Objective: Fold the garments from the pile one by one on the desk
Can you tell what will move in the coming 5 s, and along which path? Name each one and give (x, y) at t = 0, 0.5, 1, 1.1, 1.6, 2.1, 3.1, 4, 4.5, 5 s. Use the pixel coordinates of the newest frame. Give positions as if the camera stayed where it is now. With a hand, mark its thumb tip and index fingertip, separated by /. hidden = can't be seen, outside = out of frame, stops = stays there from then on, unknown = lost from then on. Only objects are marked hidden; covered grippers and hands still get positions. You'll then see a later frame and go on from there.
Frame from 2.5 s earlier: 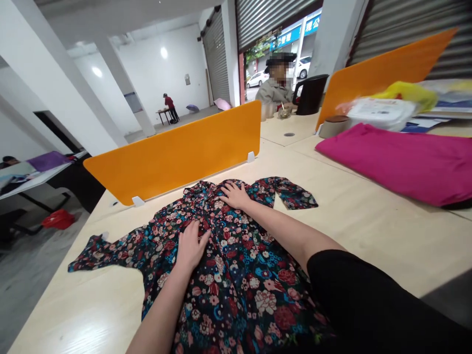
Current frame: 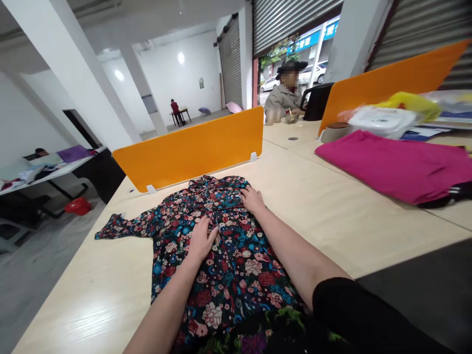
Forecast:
left hand: (213, 227)/(210, 219) (185, 205)/(183, 209) (179, 213)/(179, 211) (184, 211)/(184, 209) (188, 208)/(187, 205) unknown
right hand: (241, 195)/(238, 192) (240, 194)/(238, 192) (236, 194)/(234, 190) (231, 199)/(230, 193) (229, 203)/(229, 194) (226, 189)/(233, 188) (221, 206)/(223, 198) (221, 205)/(223, 197) (221, 205)/(222, 196) (211, 195)/(210, 192)

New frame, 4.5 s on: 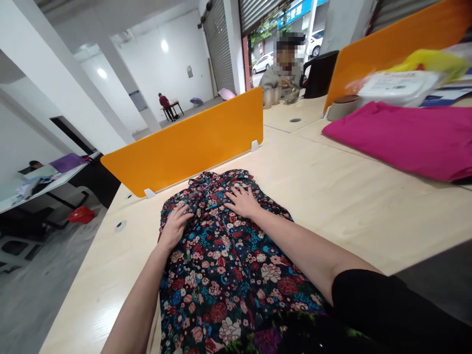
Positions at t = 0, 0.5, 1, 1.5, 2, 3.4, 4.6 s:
left hand: (184, 217)/(191, 213) (189, 226)/(182, 214) (186, 225)/(182, 214) (185, 224)/(181, 214) (187, 224)/(181, 214) (173, 214)/(170, 207) (184, 215)/(178, 208)
right hand: (225, 203)/(225, 193) (213, 194)/(211, 190) (200, 191)/(197, 192) (236, 195)/(236, 196) (220, 191)/(218, 193) (214, 214)/(213, 203) (227, 201)/(226, 190)

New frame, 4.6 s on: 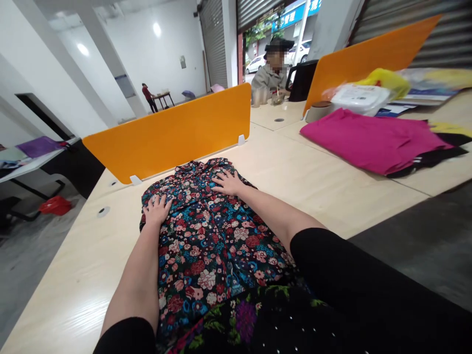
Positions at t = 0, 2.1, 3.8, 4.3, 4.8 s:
dark floral blouse: (208, 228) (211, 236) (200, 206) (204, 217) (213, 249)
left hand: (170, 202)/(165, 195) (177, 335)/(172, 326) (140, 224)/(138, 231) (148, 257)/(149, 263) (148, 249)/(144, 262)
right hand: (212, 190)/(212, 180) (294, 293)/(282, 283) (241, 174)/(240, 175) (258, 206)/(259, 205) (249, 197)/(250, 197)

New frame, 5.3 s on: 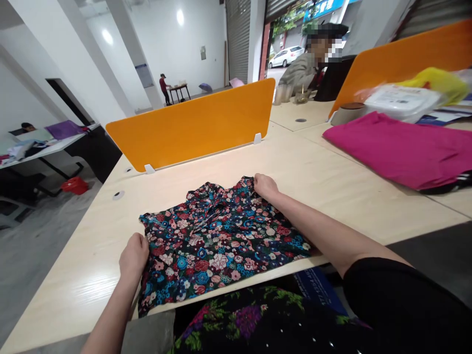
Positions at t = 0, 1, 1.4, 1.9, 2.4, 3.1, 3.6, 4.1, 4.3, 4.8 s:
left hand: (144, 234)/(144, 241) (189, 203)/(188, 207) (215, 233)/(216, 219) (215, 234)/(216, 218) (216, 232)/(209, 211) (213, 230)/(208, 210) (214, 230)/(207, 215) (214, 231)/(208, 219) stops
right hand: (255, 180)/(253, 182) (237, 183)/(238, 186) (213, 194)/(213, 197) (192, 201)/(191, 201) (206, 205)/(207, 204) (211, 200)/(215, 198) (226, 218)/(223, 212) (225, 206)/(220, 206) (226, 202)/(222, 203) (216, 196)/(216, 194)

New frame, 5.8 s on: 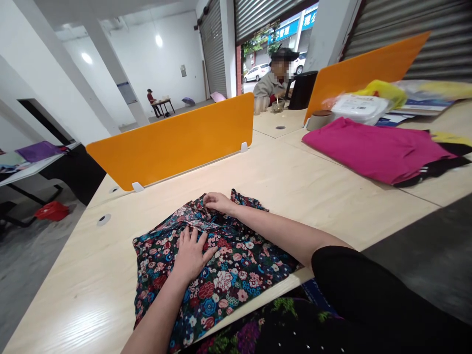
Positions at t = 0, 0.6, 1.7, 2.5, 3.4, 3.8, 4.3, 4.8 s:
dark floral blouse: (213, 259) (212, 258) (212, 258) (213, 257) (207, 253) (207, 248) (208, 250) (210, 251)
left hand: (214, 248)/(207, 233) (213, 247)/(206, 231) (213, 247)/(205, 233) (213, 247)/(202, 230) (204, 229)/(202, 216) (204, 229)/(202, 216) (205, 229)/(202, 215) (205, 228)/(199, 212)
right hand: (206, 205)/(202, 204) (203, 201)/(201, 202) (227, 205)/(220, 202) (238, 224)/(240, 225) (240, 196)/(232, 195) (246, 175)/(238, 176) (237, 191)/(237, 191) (246, 183)/(243, 181)

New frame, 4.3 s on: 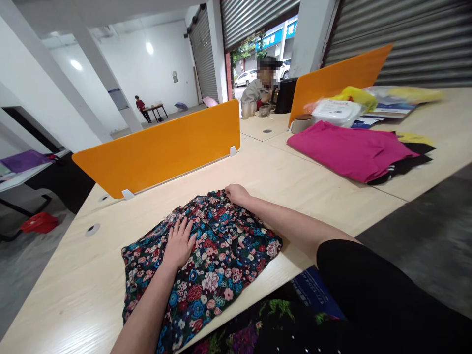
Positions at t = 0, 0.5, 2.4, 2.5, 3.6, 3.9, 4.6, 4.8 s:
dark floral blouse: (199, 256) (201, 257) (195, 262) (197, 262) (194, 264) (196, 265) (198, 257) (198, 257)
left hand: (195, 234)/(193, 221) (196, 233)/(190, 218) (140, 291)/(134, 272) (136, 308)/(129, 292) (149, 339)/(163, 319) unknown
right hand: (227, 195)/(227, 195) (235, 187)/(232, 186) (263, 216)/(264, 219) (270, 226)/(273, 233) (264, 251)/(256, 231) (253, 242)/(245, 222) (217, 206)/(217, 196) (218, 206)/(218, 193)

